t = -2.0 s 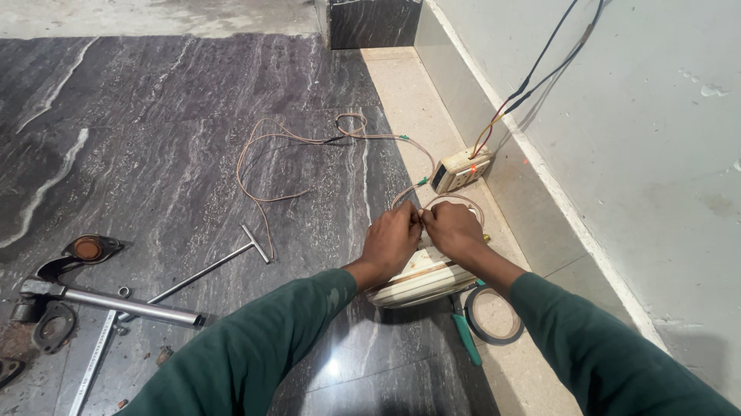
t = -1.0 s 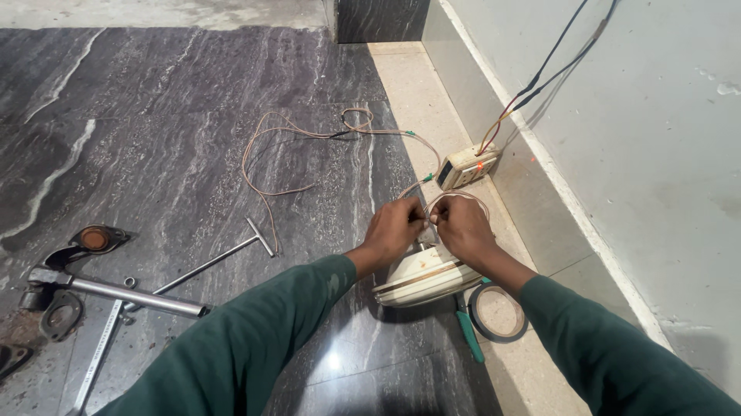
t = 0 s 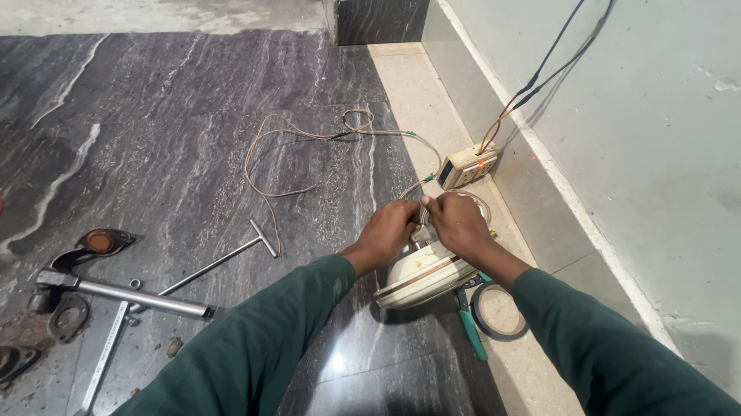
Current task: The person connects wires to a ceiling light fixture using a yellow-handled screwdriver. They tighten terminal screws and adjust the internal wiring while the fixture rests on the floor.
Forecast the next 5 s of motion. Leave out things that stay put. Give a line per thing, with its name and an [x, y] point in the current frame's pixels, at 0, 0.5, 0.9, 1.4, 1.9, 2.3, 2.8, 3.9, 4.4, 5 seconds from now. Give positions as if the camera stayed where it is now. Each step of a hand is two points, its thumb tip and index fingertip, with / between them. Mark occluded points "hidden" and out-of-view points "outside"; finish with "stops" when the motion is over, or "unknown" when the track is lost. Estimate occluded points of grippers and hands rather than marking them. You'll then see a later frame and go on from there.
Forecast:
left hand: [414, 225]/[414, 221] [420, 221]/[413, 221] [417, 222]/[411, 222] [417, 222]/[414, 223] [418, 222]/[412, 224] [418, 222]/[411, 224] [416, 221]/[413, 222] [410, 223]/[415, 221] [408, 231]/[408, 230] [404, 234]/[400, 237]
right hand: [427, 202]/[437, 220] [432, 213]/[429, 221] [431, 223]/[430, 218] [432, 220]/[439, 224] [430, 209]/[437, 217] [431, 227]/[428, 217] [426, 236]/[427, 219] [427, 239]/[428, 232] stops

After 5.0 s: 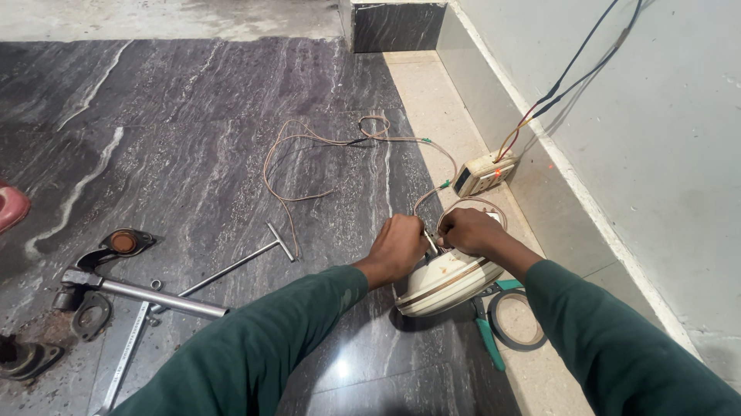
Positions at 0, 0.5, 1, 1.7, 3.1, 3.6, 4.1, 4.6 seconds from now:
left hand: [420, 242]/[415, 244] [419, 242]/[416, 243] [420, 241]/[416, 244] [416, 239]/[416, 240] [417, 235]/[417, 235] [422, 242]/[416, 230] [420, 247]/[424, 229] [421, 248]/[427, 234]

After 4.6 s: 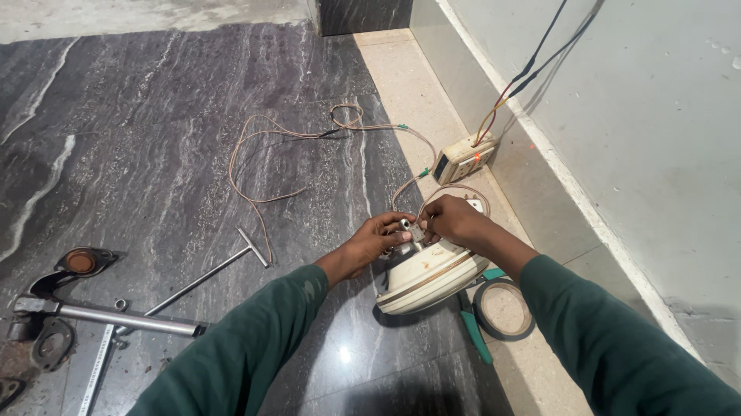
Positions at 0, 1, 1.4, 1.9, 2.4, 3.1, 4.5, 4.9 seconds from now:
left hand: [410, 236]/[415, 220] [414, 231]/[417, 220] [407, 233]/[404, 221] [414, 231]/[409, 232] [404, 234]/[405, 232] [399, 231]/[397, 229] [450, 259]/[454, 246] [445, 251]/[444, 243]
right hand: [422, 226]/[422, 230] [426, 234]/[425, 228] [420, 238]/[423, 232] [425, 238]/[433, 233] [419, 238]/[425, 233] [422, 237]/[425, 227] [463, 246]/[455, 241] [460, 252]/[451, 244]

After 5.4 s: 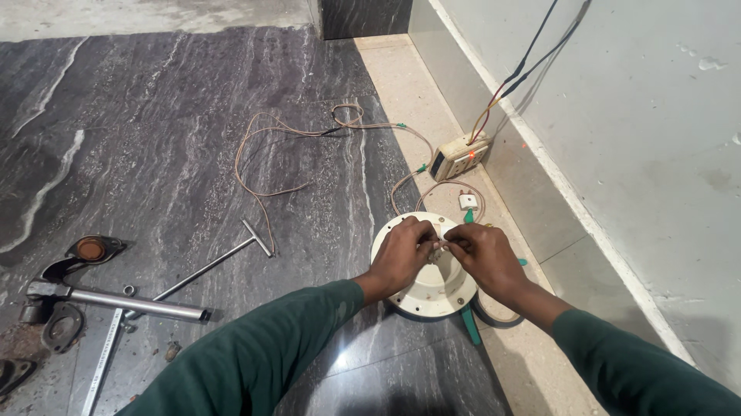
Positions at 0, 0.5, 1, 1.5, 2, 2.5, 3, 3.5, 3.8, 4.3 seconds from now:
left hand: [435, 244]/[432, 242] [432, 241]/[433, 243] [425, 241]/[428, 237] [428, 245]/[432, 243] [426, 247]/[429, 243] [423, 245]/[424, 247] [420, 248]/[424, 243] [427, 248]/[424, 245] [423, 234]/[423, 234] [394, 218]/[393, 217]
right hand: [449, 247]/[449, 238] [450, 239]/[451, 244] [453, 237]/[446, 240] [439, 248]/[437, 246] [443, 249]/[439, 243] [435, 250]/[438, 248] [468, 265]/[485, 269] [469, 259]/[463, 278] [468, 257]/[458, 275] [460, 260]/[452, 283]

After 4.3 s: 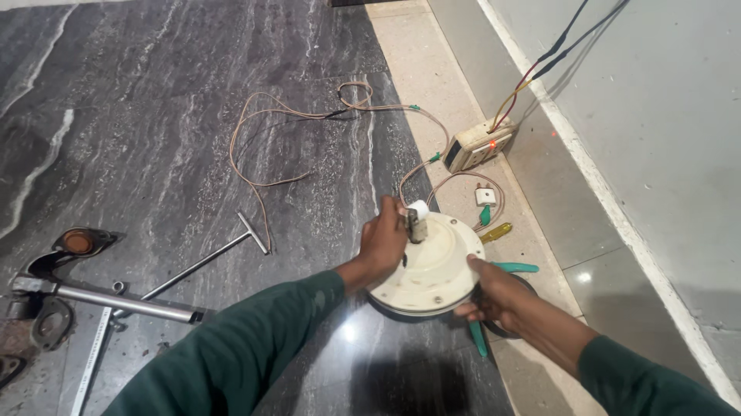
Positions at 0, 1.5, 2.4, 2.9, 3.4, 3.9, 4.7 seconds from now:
round cream ceiling fixture housing: [426, 265] [405, 282] [380, 258] [382, 253] [391, 260] [398, 269] [415, 264]
left hand: [400, 215]/[398, 213] [387, 223]/[385, 228] [372, 220]/[384, 229] [375, 210]/[386, 221] [380, 217]/[380, 223] [389, 228]/[388, 236] [378, 210]/[383, 213]
right hand: [470, 262]/[460, 284] [451, 263]/[442, 293] [417, 211]/[421, 245] [417, 198]/[437, 196] [433, 230]/[444, 243] [441, 226]/[444, 244] [471, 220]/[460, 236]

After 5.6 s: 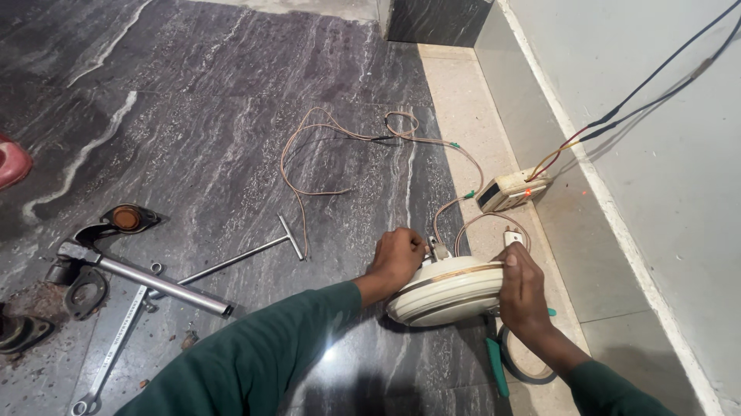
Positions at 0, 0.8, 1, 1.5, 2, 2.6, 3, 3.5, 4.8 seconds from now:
round cream ceiling fixture housing: [449, 291] [458, 295] [460, 294] [476, 286] [495, 307] [472, 319] [450, 317] [446, 314] [441, 308]
yellow-handled screwdriver: [532, 277] [532, 277] [532, 277] [532, 277] [532, 277] [532, 277] [532, 277] [532, 277] [468, 261]
left hand: [424, 246]/[422, 248] [433, 248]/[431, 250] [430, 244]/[428, 245] [441, 242]/[443, 234] [463, 251]/[461, 247] [454, 255]/[441, 271] [438, 246]/[435, 264] [431, 247]/[431, 263] [445, 241]/[438, 263]
right hand: [514, 253]/[500, 269] [531, 261]/[509, 276] [532, 255]/[508, 270] [544, 239]/[513, 252] [561, 243]/[536, 270] [546, 261]/[523, 285] [533, 270]/[507, 288] [493, 302]/[487, 279] [470, 268]/[473, 259]

